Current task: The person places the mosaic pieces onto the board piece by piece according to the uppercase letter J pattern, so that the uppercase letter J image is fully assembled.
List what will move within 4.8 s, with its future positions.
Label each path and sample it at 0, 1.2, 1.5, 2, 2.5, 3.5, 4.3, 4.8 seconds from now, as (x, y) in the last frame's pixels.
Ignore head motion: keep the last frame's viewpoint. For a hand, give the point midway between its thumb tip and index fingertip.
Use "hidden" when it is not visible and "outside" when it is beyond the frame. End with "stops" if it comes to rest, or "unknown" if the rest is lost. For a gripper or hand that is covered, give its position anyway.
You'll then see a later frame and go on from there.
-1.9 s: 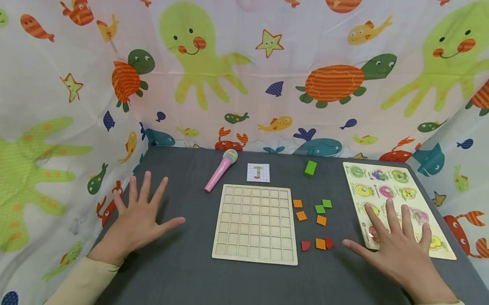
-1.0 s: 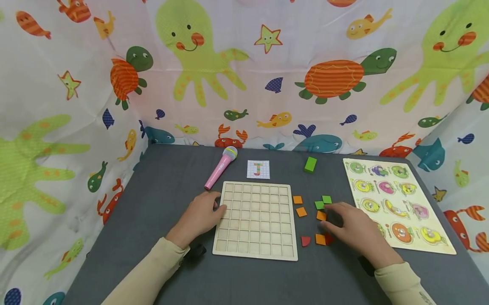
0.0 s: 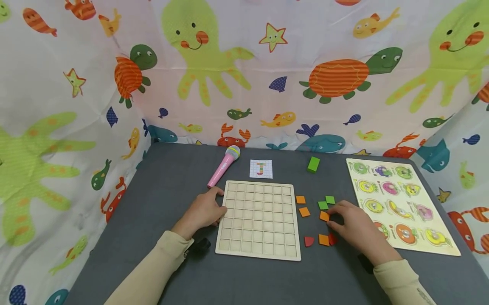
orange square tile: (325, 216) (277, 199) (258, 194) (249, 194) stops
right hand: (327, 219) (282, 200) (264, 194) (254, 193) (253, 194) (253, 194) (280, 199) (320, 234)

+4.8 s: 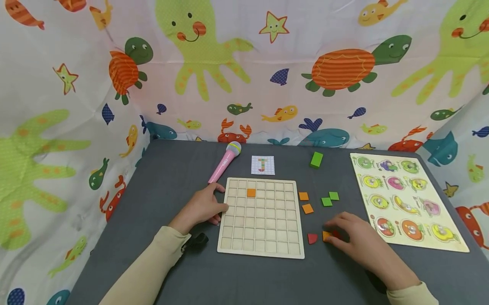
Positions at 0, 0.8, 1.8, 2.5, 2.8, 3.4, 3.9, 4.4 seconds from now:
orange square tile: (326, 236) (325, 234) (274, 197) (270, 194) stops
right hand: (324, 232) (324, 237) (277, 197) (273, 195) stops

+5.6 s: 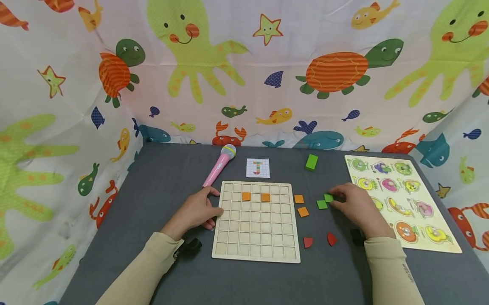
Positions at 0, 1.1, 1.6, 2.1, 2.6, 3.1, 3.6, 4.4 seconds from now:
green square tile: (329, 198) (328, 198) (318, 196) (276, 190) (257, 195) stops
right hand: (329, 197) (329, 198) (318, 196) (279, 191) (260, 196) stops

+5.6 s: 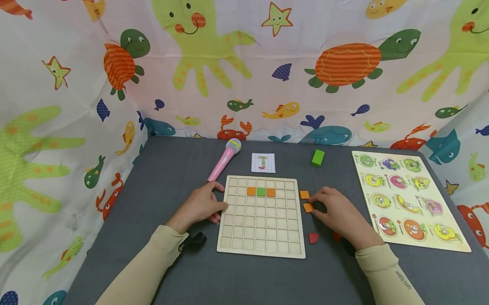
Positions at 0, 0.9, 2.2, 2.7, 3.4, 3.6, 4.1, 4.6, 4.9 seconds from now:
orange square tile: (308, 208) (292, 201) (261, 200) stops
right hand: (311, 207) (295, 202) (265, 200) (264, 201) (263, 201) (263, 201) (265, 200) (270, 199) (296, 201)

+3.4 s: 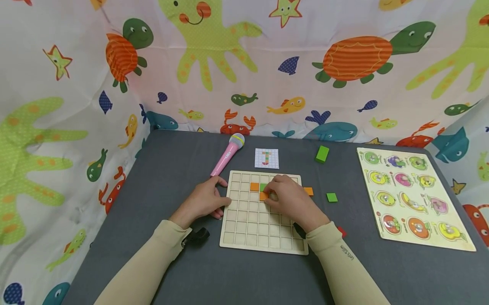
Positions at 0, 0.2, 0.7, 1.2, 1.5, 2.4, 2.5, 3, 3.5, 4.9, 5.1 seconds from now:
green square tile: (332, 197) (332, 197) (332, 197) (332, 197) (332, 197) (332, 197) (331, 197) (328, 196) (301, 197) (264, 206) (264, 206)
right hand: (267, 197) (267, 197) (269, 196) (273, 195) (300, 198) (334, 198) (334, 198) (330, 197) (304, 197) (269, 207) (269, 207)

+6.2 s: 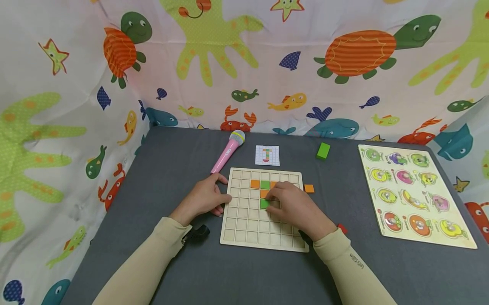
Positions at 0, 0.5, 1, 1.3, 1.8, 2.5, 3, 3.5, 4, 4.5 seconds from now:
orange square tile: (309, 188) (309, 188) (309, 188) (309, 189) (308, 189) (300, 192) (276, 207) (265, 215) stops
right hand: (270, 204) (278, 199) (307, 189) (310, 188) (311, 189) (303, 193) (280, 209) (269, 216) stops

